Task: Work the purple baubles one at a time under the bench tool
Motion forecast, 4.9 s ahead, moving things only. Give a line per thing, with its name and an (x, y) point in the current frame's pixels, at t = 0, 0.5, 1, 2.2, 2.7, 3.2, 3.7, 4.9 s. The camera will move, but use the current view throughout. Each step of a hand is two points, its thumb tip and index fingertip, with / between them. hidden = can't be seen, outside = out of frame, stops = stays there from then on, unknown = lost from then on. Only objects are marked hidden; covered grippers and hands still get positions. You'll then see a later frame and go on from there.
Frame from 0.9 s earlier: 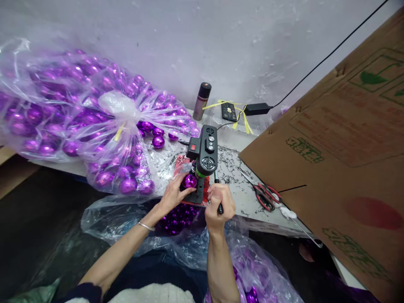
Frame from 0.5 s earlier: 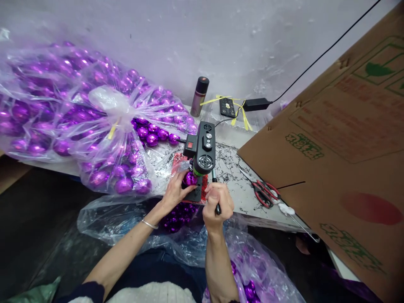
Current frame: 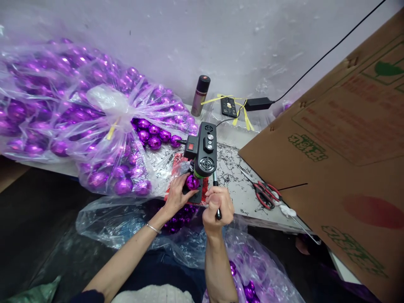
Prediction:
shiny purple bauble: (176, 141) (176, 141) (176, 141) (179, 141) (168, 156) (184, 180) (192, 181) (194, 183)
left hand: (196, 188)/(190, 174) (195, 187)/(191, 174) (197, 188)/(191, 175) (185, 140)/(183, 141) (165, 145)/(172, 154) (191, 185)/(183, 170) (195, 187)/(191, 173) (197, 189)/(193, 174)
right hand: (214, 195)/(204, 203) (212, 203)/(201, 207) (212, 205)/(201, 207) (211, 197)/(202, 208) (214, 194)/(204, 207) (212, 194)/(203, 204) (212, 196)/(202, 204) (212, 205)/(201, 206)

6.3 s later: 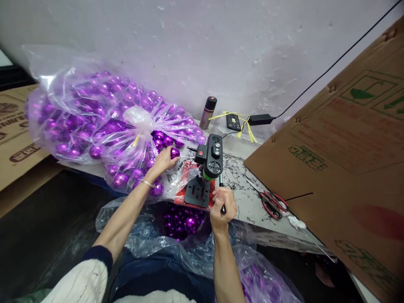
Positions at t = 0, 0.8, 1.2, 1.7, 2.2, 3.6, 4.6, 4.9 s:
shiny purple bauble: (174, 153) (197, 184) (201, 186) (201, 186) (201, 186) hidden hidden hidden
shiny purple bauble: (179, 144) (179, 144) (179, 144) (179, 144) (179, 144) (183, 146) (195, 184) (200, 183)
left hand: (178, 159)/(174, 150) (199, 190)/(193, 179) (204, 195)/(200, 180) (205, 195)/(199, 181) (205, 195)/(200, 180) (186, 148)/(184, 141) (198, 188)/(195, 181) (202, 190)/(198, 180)
right hand: (221, 193)/(212, 203) (222, 191)/(213, 199) (221, 193)/(213, 201) (219, 202)/(208, 206) (218, 203)/(208, 208) (219, 197)/(211, 206) (223, 190)/(215, 198) (222, 191)/(214, 199)

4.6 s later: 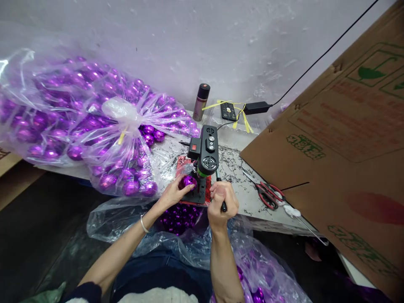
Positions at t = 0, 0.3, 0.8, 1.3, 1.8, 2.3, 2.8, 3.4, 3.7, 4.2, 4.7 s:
drill press lever with black grip: (223, 202) (223, 203) (222, 203) (215, 207) (214, 207) (213, 207) (221, 204) (219, 203) (222, 202) (222, 204) (220, 205)
shiny purple bauble: (189, 182) (194, 180) (197, 182) (196, 182) (196, 182) (195, 183) (183, 205) hidden hidden hidden hidden
shiny purple bauble: (159, 136) (159, 136) (159, 136) (159, 136) (159, 136) (159, 136) (159, 136) (171, 158) (178, 171) (194, 181) (197, 183)
left hand: (194, 185)/(190, 176) (197, 186)/(193, 175) (200, 188)/(196, 176) (200, 188)/(196, 177) (200, 188)/(196, 177) (202, 188)/(197, 176) (186, 177)/(181, 166) unknown
right hand: (219, 188)/(210, 197) (218, 189)/(209, 199) (218, 189)/(209, 199) (214, 197)/(205, 204) (214, 201)/(204, 205) (213, 202)/(204, 206) (219, 191)/(209, 203) (216, 192)/(207, 203) (219, 188)/(209, 199) (219, 190)/(209, 200) (217, 193)/(208, 202)

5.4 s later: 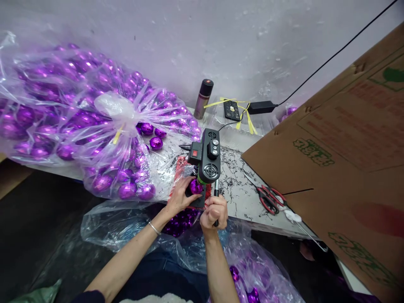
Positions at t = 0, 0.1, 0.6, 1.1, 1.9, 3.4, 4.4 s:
shiny purple bauble: (196, 187) (196, 186) (197, 186) (192, 220) hidden hidden hidden
shiny purple bauble: (156, 143) (156, 143) (156, 143) (156, 143) (168, 155) (197, 186) (194, 189)
left hand: (200, 194)/(196, 178) (200, 194)/(196, 178) (201, 192)/(197, 176) (190, 226)/(188, 199) (171, 160)/(169, 148) (197, 192)/(193, 178) (198, 193)/(194, 178)
right hand: (216, 210)/(205, 212) (216, 210)/(204, 212) (213, 209)/(205, 212) (219, 200)/(209, 208) (218, 200)/(209, 211) (214, 208)/(204, 211) (219, 204)/(208, 210)

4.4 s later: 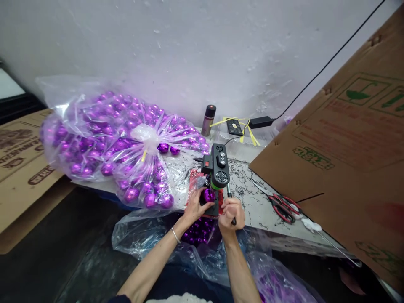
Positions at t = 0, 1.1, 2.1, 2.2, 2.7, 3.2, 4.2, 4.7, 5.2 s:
drill press lever with black grip: (232, 215) (232, 214) (236, 214) (235, 213) (230, 216) (230, 217) (235, 215) (233, 216) (241, 209)
shiny purple bauble: (175, 151) hidden (209, 195) (208, 193) (209, 195) (210, 194) hidden hidden hidden
shiny purple bauble: (163, 148) (163, 148) (163, 148) (163, 148) (163, 148) (163, 148) (163, 148) (161, 147) (196, 189)
right hand: (232, 206)/(222, 213) (229, 203)/(223, 214) (231, 201)/(224, 210) (231, 202)/(223, 210) (229, 209)/(220, 214) (229, 211)/(220, 216) (231, 204)/(223, 214) (229, 205)/(222, 214) (234, 195)/(227, 205)

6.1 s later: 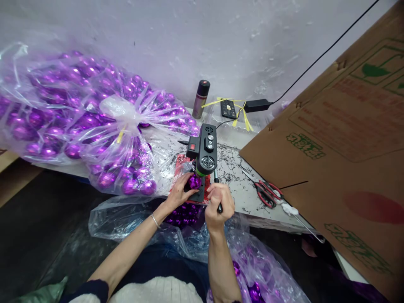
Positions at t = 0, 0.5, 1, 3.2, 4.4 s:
shiny purple bauble: hidden hidden hidden (177, 150) (193, 182)
left hand: (198, 189)/(195, 174) (197, 190)/(195, 174) (198, 190)/(195, 175) (185, 148)/(180, 151) (196, 189)/(193, 175)
right hand: (216, 191)/(207, 199) (213, 199)/(202, 203) (211, 200)/(202, 203) (214, 192)/(204, 201) (217, 187)/(208, 197)

